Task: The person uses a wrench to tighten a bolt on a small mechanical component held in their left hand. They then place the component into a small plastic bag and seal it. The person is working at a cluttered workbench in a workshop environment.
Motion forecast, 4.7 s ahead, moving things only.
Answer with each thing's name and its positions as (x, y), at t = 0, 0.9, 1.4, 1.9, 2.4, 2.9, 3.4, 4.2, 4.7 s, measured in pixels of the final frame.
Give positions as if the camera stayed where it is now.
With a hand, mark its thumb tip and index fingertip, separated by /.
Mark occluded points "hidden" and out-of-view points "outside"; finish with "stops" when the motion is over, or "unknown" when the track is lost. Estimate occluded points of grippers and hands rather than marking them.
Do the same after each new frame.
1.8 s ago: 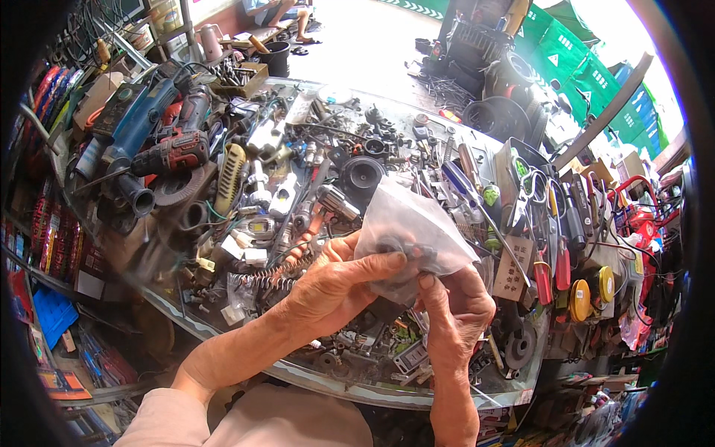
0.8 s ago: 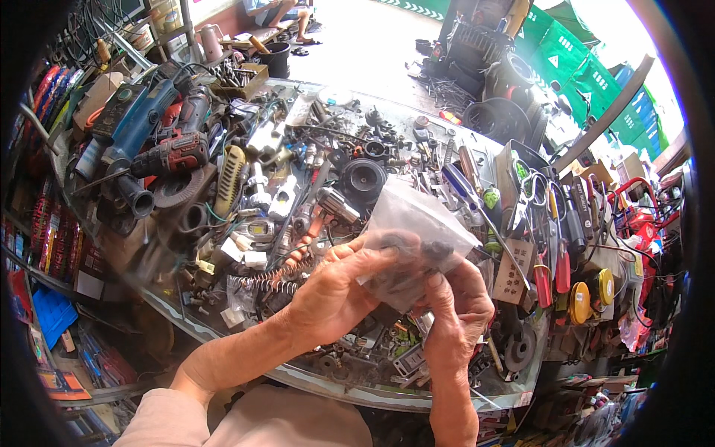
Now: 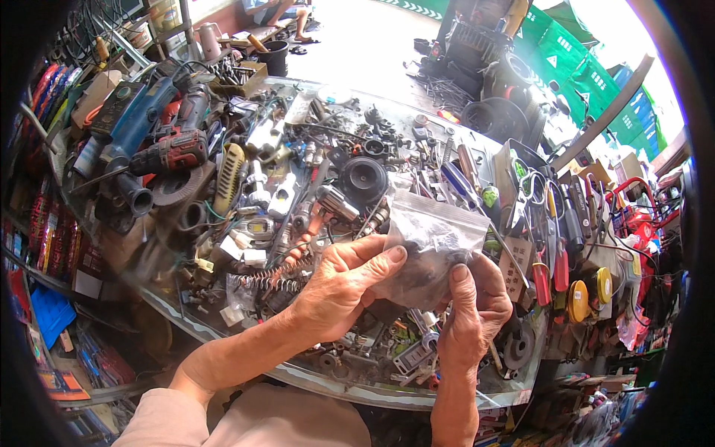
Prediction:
clear zip bag of small black parts: (430, 248) (393, 227) (405, 239) (409, 238) (416, 240) (408, 243) (411, 243) (410, 241) (407, 238)
left hand: (396, 253)/(415, 245) (351, 212)/(388, 204) (380, 242)/(399, 206) (378, 234)/(399, 211) (390, 244)/(403, 212) (413, 276)/(410, 215) (408, 265)/(411, 210) (396, 252)/(401, 209) (383, 247)/(392, 217)
right hand: (457, 269)/(464, 253) (427, 276)/(431, 260) (458, 271)/(462, 255) (469, 265)/(471, 252) (441, 274)/(447, 257) (442, 277)/(447, 258) (440, 285)/(447, 255) (461, 276)/(444, 260) (466, 266)/(451, 260)

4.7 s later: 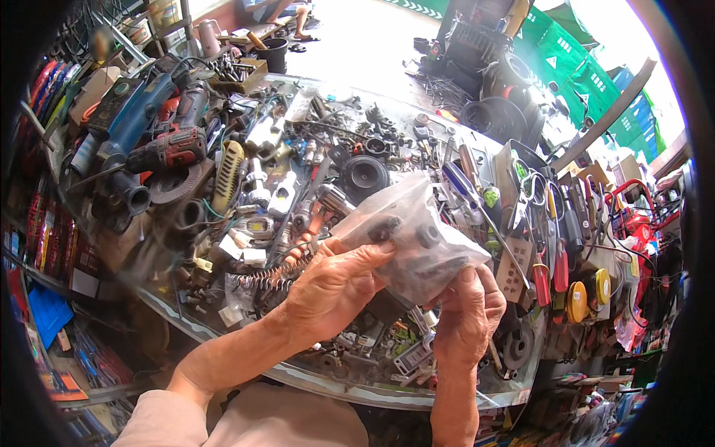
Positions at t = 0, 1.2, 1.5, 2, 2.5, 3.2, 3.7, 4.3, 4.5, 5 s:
clear zip bag of small black parts: (409, 238) (406, 246) (405, 249) (422, 254) (428, 253) (422, 229) (431, 241) (402, 275) (398, 285) (395, 282)
left hand: (385, 247)/(394, 217) (411, 271)/(412, 215) (412, 273)/(413, 216) (409, 270)/(410, 233) (405, 260)/(411, 237) (403, 271)/(403, 218) (407, 272)/(405, 219) (375, 268)/(403, 240) (377, 274)/(405, 255) (383, 241)/(390, 215)
right hand: (468, 267)/(453, 261) (453, 268)/(435, 265) (450, 270)/(433, 262) (444, 277)/(447, 257) (463, 268)/(458, 254) (453, 273)/(453, 245) (421, 287)/(443, 253) (455, 276)/(454, 259) (444, 279)/(438, 273) (442, 283)/(438, 278)

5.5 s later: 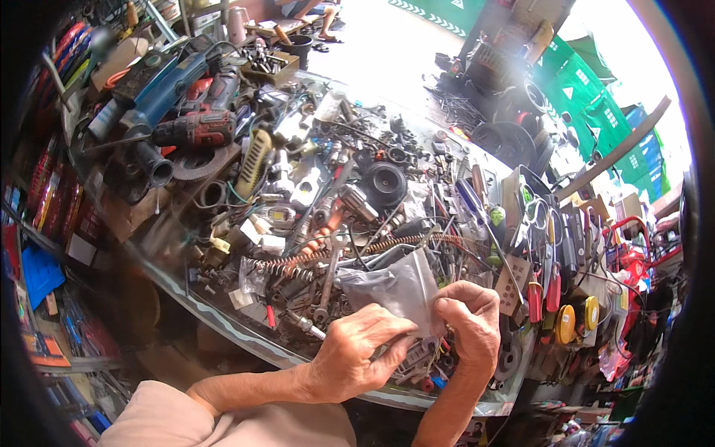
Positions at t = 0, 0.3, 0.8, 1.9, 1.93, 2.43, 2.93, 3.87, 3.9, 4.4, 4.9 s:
clear zip bag of small black parts: (393, 291) (395, 289) (501, 336) (495, 337) (495, 339) (488, 346) (482, 343) (446, 339) (445, 340) (425, 334) (410, 329)
left hand: (402, 337)/(410, 318) (366, 312)/(358, 252) (433, 344)/(449, 307) (472, 328)/(472, 310) (472, 327)/(472, 310) (463, 331)/(467, 319) (458, 329)/(462, 318) (442, 363)/(423, 300) (444, 364)/(423, 299) (420, 353)/(408, 297) (400, 338)/(387, 280)
right hand: (441, 301)/(436, 300) (437, 301)/(431, 297) (559, 349)/(546, 337) (488, 352)/(485, 335) (488, 351)/(485, 335) (480, 370)/(480, 347) (473, 362)/(474, 342) (480, 351)/(475, 340) (479, 352)/(475, 340) (452, 353)/(449, 346) (435, 356)/(432, 347)

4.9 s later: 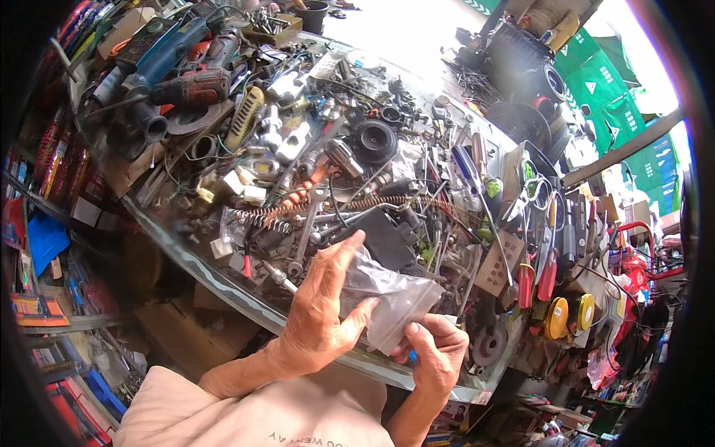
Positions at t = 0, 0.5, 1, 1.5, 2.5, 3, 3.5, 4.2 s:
clear zip bag of small black parts: (387, 295) (373, 295) (379, 296) (382, 304) (360, 309) (372, 305) (374, 306) (387, 296)
left hand: (372, 302)/(359, 237) (389, 342)/(387, 326) (384, 328)/(381, 326) (388, 320)/(382, 320) (348, 323)/(334, 329) (352, 327)/(339, 331) (341, 310)/(337, 306) (362, 268)/(376, 255)
right hand: (410, 327)/(407, 317) (394, 336)/(395, 329) (381, 338)/(384, 328) (398, 330)/(403, 329) (378, 315)/(389, 323) (384, 346)/(380, 340) (379, 319)/(387, 291) (408, 315)/(424, 286)

